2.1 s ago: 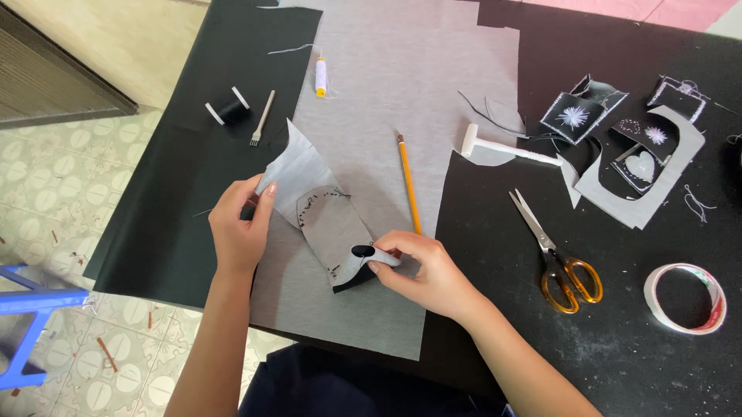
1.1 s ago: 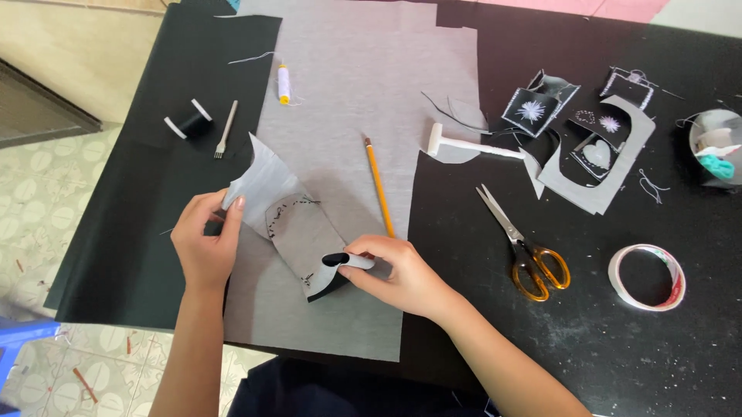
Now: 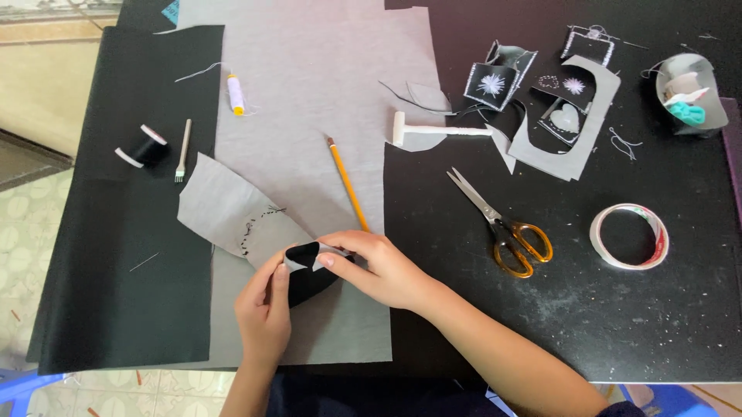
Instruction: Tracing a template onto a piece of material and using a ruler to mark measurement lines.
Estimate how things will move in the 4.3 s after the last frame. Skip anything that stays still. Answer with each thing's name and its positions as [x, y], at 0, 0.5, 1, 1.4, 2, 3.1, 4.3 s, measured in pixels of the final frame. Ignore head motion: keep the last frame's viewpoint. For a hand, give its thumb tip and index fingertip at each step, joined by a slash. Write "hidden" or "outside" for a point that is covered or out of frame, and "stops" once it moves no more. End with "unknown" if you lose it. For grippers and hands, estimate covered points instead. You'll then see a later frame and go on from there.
stitched gray and black fabric piece: [264, 232] [265, 230] [258, 244] [240, 247] [244, 243] [234, 235] [234, 235]
orange-handled scissors: [496, 221] [496, 221] [496, 221] [496, 221] [481, 209] [499, 212] [445, 158]
yellow pencil: [347, 184] [347, 184] [347, 184] [347, 184] [347, 184] [347, 184] [299, 161]
left hand: [282, 270]/[293, 251] [311, 281]/[306, 261] [271, 325]/[295, 320] [200, 352]/[235, 340] [234, 346]/[247, 314] [298, 298]/[314, 281] [300, 204]/[297, 202]
right hand: [322, 257]/[310, 260] [321, 263]/[328, 268] [354, 214]/[348, 211] [475, 221]/[478, 199] [452, 218]/[460, 194] [513, 244]/[519, 213] [461, 184]/[467, 163]

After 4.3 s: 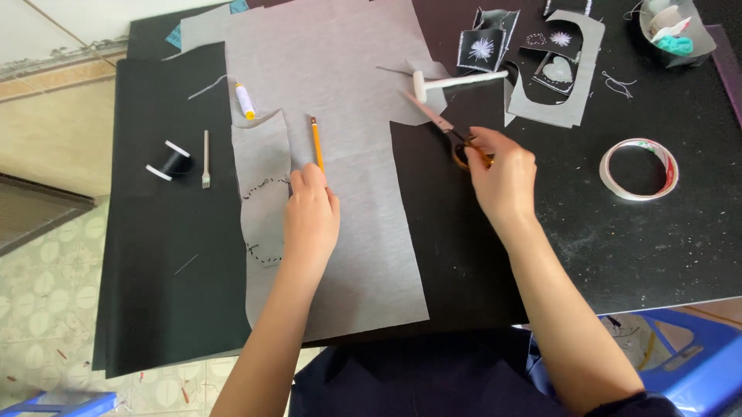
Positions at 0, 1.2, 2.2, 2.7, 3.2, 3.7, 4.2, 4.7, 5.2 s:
orange-handled scissors: [451, 132] [515, 327] [467, 341] [465, 340] [463, 338] [463, 336] [563, 259] [540, 210] [527, 217]
yellow pencil: [318, 153] [331, 163] stops
left hand: [323, 194]/[321, 192] [404, 302]/[399, 300] [419, 310]/[421, 296] [415, 311]/[416, 305] [413, 310]/[414, 305] [417, 311]/[416, 303] stops
right hand: [471, 152]/[474, 131] [534, 358]/[494, 336] [461, 360]/[453, 353] [457, 358]/[454, 353] [456, 353]/[452, 350] [458, 353]/[454, 350] [548, 291]/[572, 264] [537, 244]/[564, 205] [631, 210]/[622, 195]

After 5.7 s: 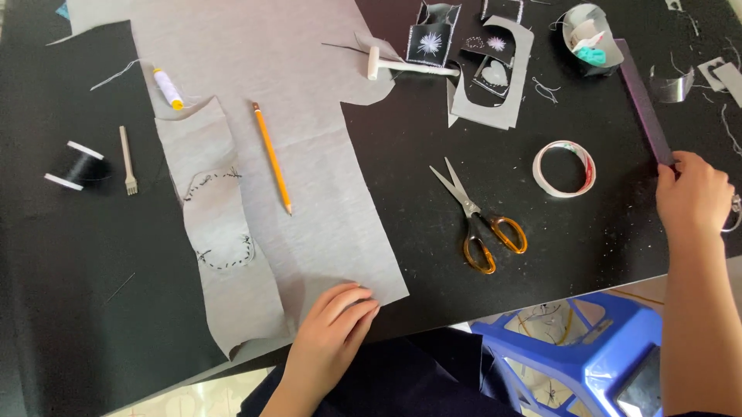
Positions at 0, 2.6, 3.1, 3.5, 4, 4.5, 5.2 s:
purple transparent ruler: [649, 118] [433, 162] [436, 155] [426, 155] [359, 206] [352, 199] [357, 192]
right hand: [667, 167]/[673, 156] [450, 271]/[455, 241] [450, 269]/[456, 238] [445, 267]/[448, 234] [382, 282]/[379, 239] [364, 276]/[365, 239] [371, 257]/[370, 228]

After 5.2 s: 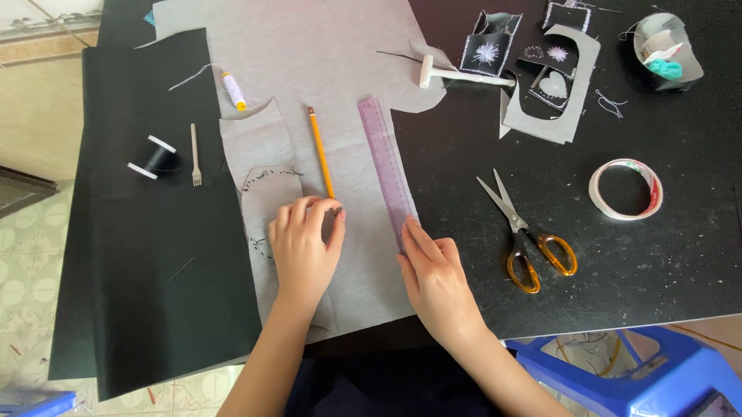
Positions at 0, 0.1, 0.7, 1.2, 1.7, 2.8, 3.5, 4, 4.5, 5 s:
yellow pencil: [323, 158] [323, 158] [323, 158] [323, 158] [320, 163] [381, 175] [463, 129] [436, 151] [479, 148] [482, 179]
purple transparent ruler: [393, 195] [393, 194] [393, 196] [392, 196] [383, 200] [474, 186] [471, 107] stops
left hand: [339, 213]/[338, 210] [339, 213]/[338, 210] [339, 215]/[339, 213] [336, 219]/[337, 211] [337, 215]/[330, 202] [363, 237]/[375, 228] [371, 259]/[365, 236] stops
right hand: [401, 259]/[402, 230] [400, 259]/[402, 232] [399, 259]/[402, 231] [415, 259]/[405, 226] [415, 251]/[415, 223] [453, 225]/[465, 195] [427, 117]/[428, 115] [427, 137]/[410, 130] [463, 136]/[446, 135] [470, 192]/[472, 193]

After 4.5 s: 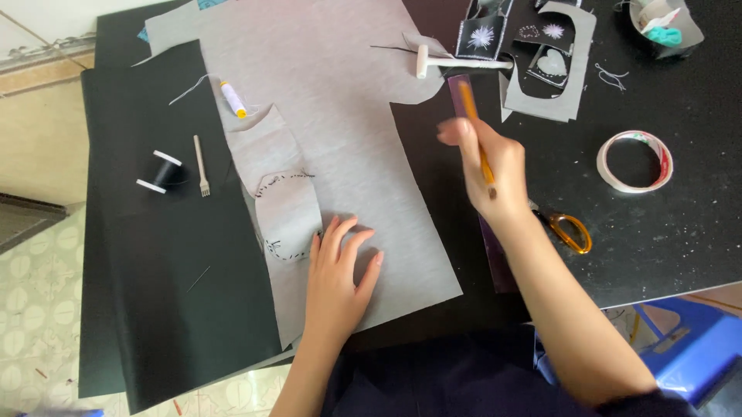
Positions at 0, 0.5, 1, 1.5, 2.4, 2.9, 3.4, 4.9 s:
yellow pencil: [478, 137] [484, 168] [474, 155] [462, 141] [494, 103] [453, 149] [509, 186] [512, 230]
purple transparent ruler: [489, 232] [489, 232] [467, 133] [469, 192] [475, 184] [446, 237] [397, 213] [407, 199]
left hand: [379, 256]/[372, 234] [379, 257]/[372, 235] [379, 258]/[372, 236] [379, 259]/[371, 239] [378, 260]/[373, 240] [364, 253]/[360, 231] [411, 237]/[376, 187] [418, 237]/[388, 181]
right hand: [461, 125]/[443, 126] [472, 181]/[475, 182] [468, 175]/[470, 170] [454, 160]/[461, 154] [463, 140]/[482, 110] [419, 182]/[436, 157] [533, 179]/[482, 156] [519, 218]/[497, 205]

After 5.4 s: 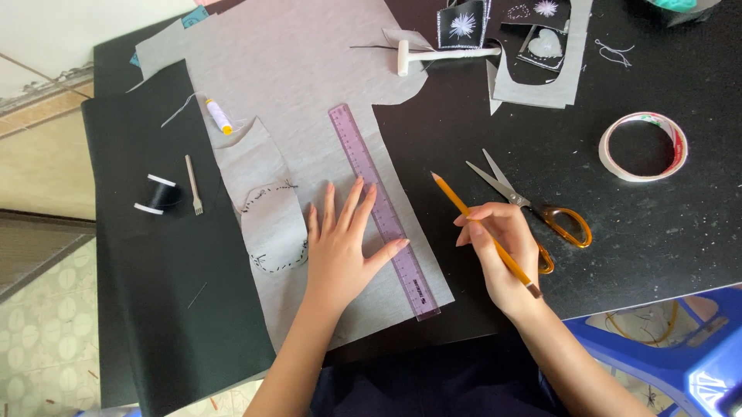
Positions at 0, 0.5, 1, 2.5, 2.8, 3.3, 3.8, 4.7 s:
yellow pencil: [486, 234] [488, 256] [481, 256] [487, 224] [449, 129] [416, 122] [417, 120] [418, 113]
purple transparent ruler: [384, 212] [385, 213] [387, 213] [385, 213] [386, 215] [384, 207] [383, 201] [382, 192]
left hand: [407, 246]/[373, 188] [408, 244]/[374, 189] [392, 230]/[375, 190] [388, 226]/[376, 189] [386, 226]/[375, 189] [387, 224]/[374, 184] [389, 223]/[376, 183] [390, 218]/[379, 180]
right hand: [478, 226]/[473, 214] [471, 239]/[465, 243] [465, 243]/[452, 242] [481, 212]/[467, 205] [449, 116]/[431, 112] [416, 106]/[400, 105] [416, 105]/[398, 102] [413, 97]/[398, 94]

